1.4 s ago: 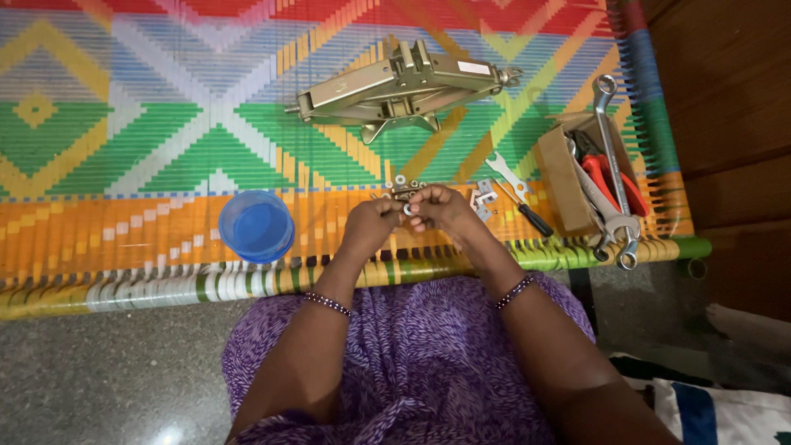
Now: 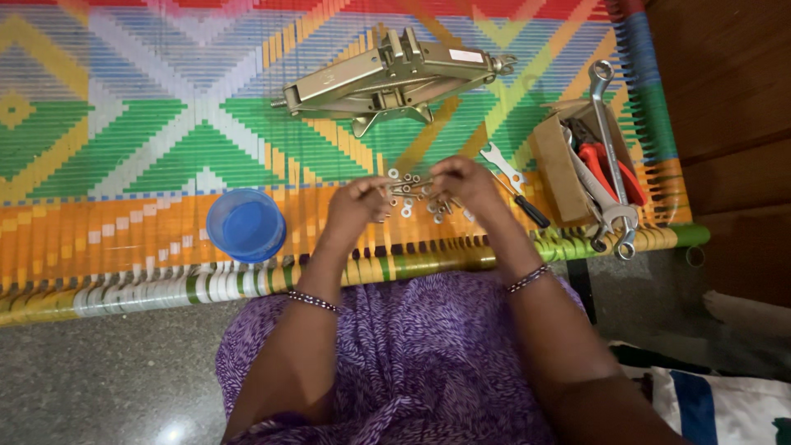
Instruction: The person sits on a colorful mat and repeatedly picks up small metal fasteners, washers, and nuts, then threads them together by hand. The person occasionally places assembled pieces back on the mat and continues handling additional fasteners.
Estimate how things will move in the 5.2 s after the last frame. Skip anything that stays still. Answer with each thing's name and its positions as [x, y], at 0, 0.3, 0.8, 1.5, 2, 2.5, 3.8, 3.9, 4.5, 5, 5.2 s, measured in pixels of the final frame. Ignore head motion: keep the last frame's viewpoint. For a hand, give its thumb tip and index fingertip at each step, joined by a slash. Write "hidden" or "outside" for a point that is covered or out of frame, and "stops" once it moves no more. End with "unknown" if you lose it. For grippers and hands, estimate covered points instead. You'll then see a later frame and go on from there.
small steel hex nut: [384, 183] [364, 177] [355, 178] [383, 188] [407, 199] [400, 192] [407, 188] [406, 189] [399, 192] stops
flat silver washer: [405, 213] [405, 213] [407, 208] [427, 186] [413, 197] [403, 192] hidden hidden hidden hidden hidden
left hand: [383, 191]/[389, 180] [361, 178]/[364, 171] [367, 182]/[362, 176] [382, 192]/[387, 190] [403, 209]/[407, 206] [395, 201]/[401, 204] [395, 197]/[400, 194] [397, 199]/[402, 195] [398, 199]/[402, 196] [393, 197]/[396, 190] [396, 197]/[400, 188]
right hand: [438, 179]/[435, 173] [448, 188]/[446, 184] [408, 211]/[403, 203] [432, 182]/[426, 179] [418, 179]/[420, 179] [406, 187]/[405, 189] [417, 186]/[411, 180] [414, 187]/[409, 181] [408, 192]/[404, 182] [406, 193]/[406, 186] [405, 195]/[401, 178]

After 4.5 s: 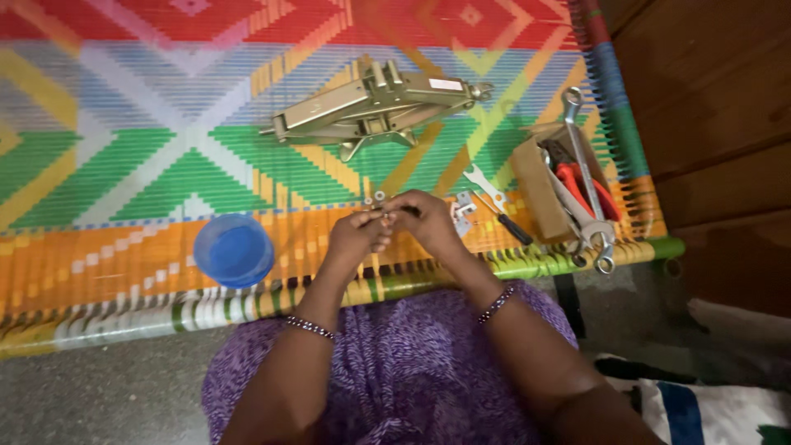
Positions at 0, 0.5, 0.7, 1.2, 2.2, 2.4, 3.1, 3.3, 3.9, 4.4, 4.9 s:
small steel hex nut: [386, 214] [384, 214] [384, 214] [387, 216] [389, 209] [365, 196] [361, 197] [360, 200] [360, 201] [355, 199] [353, 200]
long steel bolt: hidden hidden hidden hidden hidden hidden hidden hidden [421, 200] [407, 186] [407, 186]
left hand: [385, 220]/[389, 217] [380, 219]/[383, 212] [383, 219]/[387, 210] [379, 220]/[380, 201] [386, 214]/[389, 205] [362, 202]/[362, 192] [358, 202]/[361, 190] [359, 200]/[362, 191] [358, 203]/[361, 190] [354, 200]/[357, 190] [350, 201]/[355, 191]
right hand: [395, 214]/[390, 204] [393, 215]/[393, 208] [392, 217]/[388, 200] [392, 222]/[385, 208] [402, 212]/[395, 193] [466, 173]/[464, 162] [450, 207]/[447, 204] [443, 205]/[446, 206] [430, 208]/[433, 201] [429, 200]/[423, 197] [413, 219]/[414, 213]

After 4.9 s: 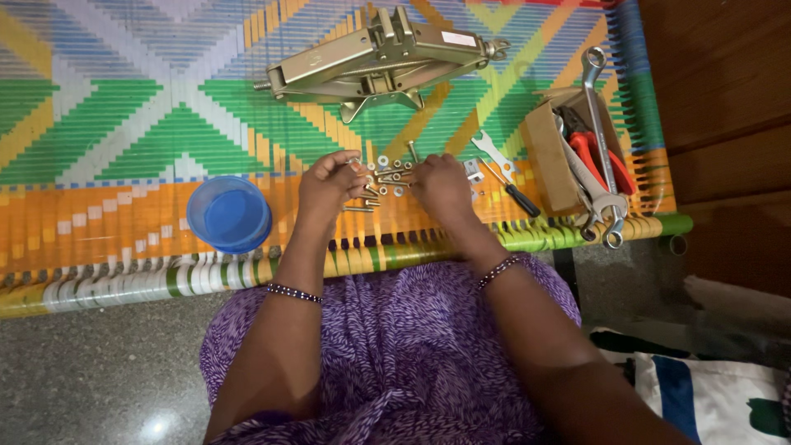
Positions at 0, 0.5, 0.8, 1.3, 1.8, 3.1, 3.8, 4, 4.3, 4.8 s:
small steel hex nut: [355, 164] [360, 166] [367, 166] [372, 169] [373, 170] [386, 176] stops
long steel bolt: [413, 151] [413, 151] [413, 151] [413, 145] [397, 201] stops
left hand: [352, 165]/[356, 154] [358, 169]/[363, 153] [360, 169]/[366, 157] [366, 170]/[375, 159] [370, 171]/[376, 161] [386, 181]/[376, 163] stops
right hand: [416, 186]/[418, 181] [414, 180]/[415, 177] [432, 156]/[435, 145] [410, 148]/[419, 146] [399, 205]/[402, 198] [400, 180]/[393, 157] [395, 180]/[388, 157] [399, 180]/[389, 159] [401, 183]/[387, 163] [408, 176]/[399, 159]

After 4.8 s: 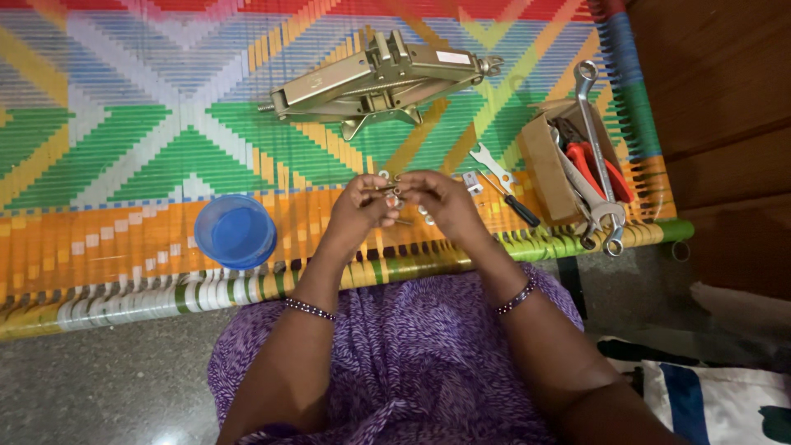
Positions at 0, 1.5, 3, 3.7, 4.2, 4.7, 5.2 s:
small steel hex nut: [392, 198] [378, 174] [397, 192] stops
left hand: [390, 197]/[386, 182] [369, 178]/[370, 166] [394, 199]/[387, 176] [394, 199]/[390, 181] [394, 197]/[391, 183] [395, 200]/[391, 183] [400, 202]/[395, 185]
right hand: [415, 194]/[405, 178] [413, 171]/[406, 159] [405, 201]/[404, 190] [407, 199]/[402, 198] [408, 200]/[399, 194] [402, 199]/[400, 187] [412, 180]/[415, 190]

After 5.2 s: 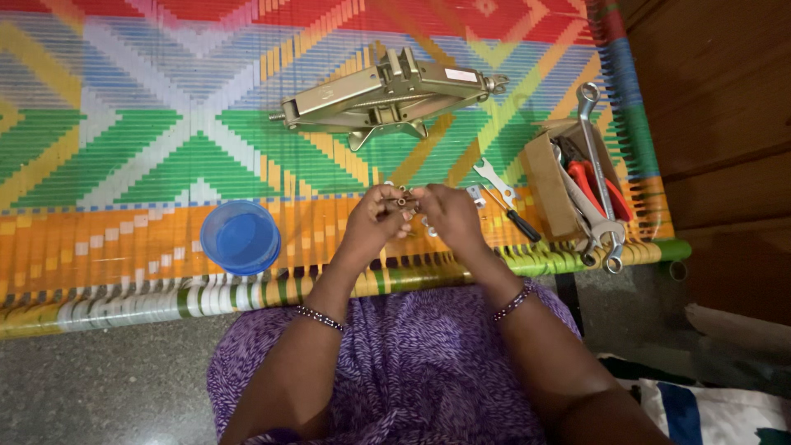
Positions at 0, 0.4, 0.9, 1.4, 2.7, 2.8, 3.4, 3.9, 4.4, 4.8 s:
small steel hex nut: [402, 201] [388, 192] [387, 196] [394, 200] stops
long steel bolt: [408, 237] [408, 237] [400, 205] [408, 192] stops
left hand: [405, 213]/[400, 196] [384, 197]/[392, 186] [386, 200]/[387, 188] [389, 205]/[391, 196] [400, 211]/[401, 201] [404, 213]/[402, 203] [400, 210]/[402, 201] stops
right hand: [418, 191]/[420, 201] [415, 216]/[415, 210] [406, 210]/[401, 198] [416, 192]/[414, 179] [412, 189]/[438, 204] [413, 187]/[438, 206] [415, 194]/[416, 192] [417, 198]/[421, 188] [414, 194]/[425, 195] [422, 197]/[417, 191]

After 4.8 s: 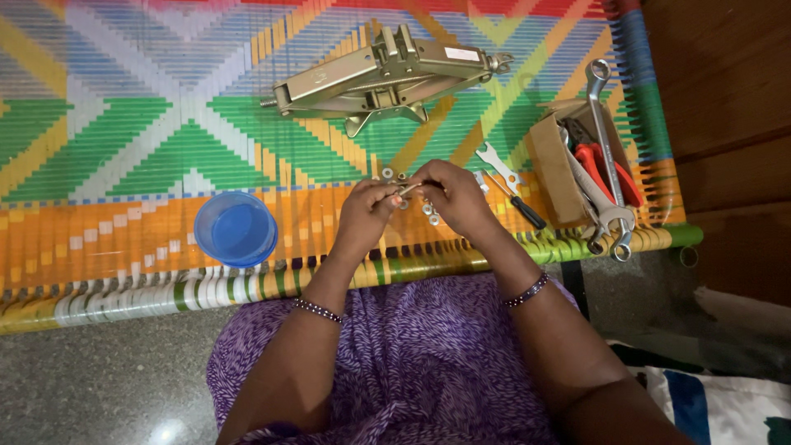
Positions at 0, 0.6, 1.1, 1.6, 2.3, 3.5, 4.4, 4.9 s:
left hand: [399, 198]/[400, 189] [404, 201]/[404, 190] [404, 202]/[406, 196] [397, 195]/[408, 197] [395, 195]/[411, 197] [406, 200]/[415, 211] [404, 204]/[404, 192] [405, 203]/[403, 190]
right hand: [422, 187]/[417, 181] [411, 186]/[413, 179] [408, 188]/[419, 189] [419, 188]/[409, 176] [417, 185]/[411, 180] [401, 182]/[420, 192] [426, 178]/[418, 171] [418, 186]/[407, 176]

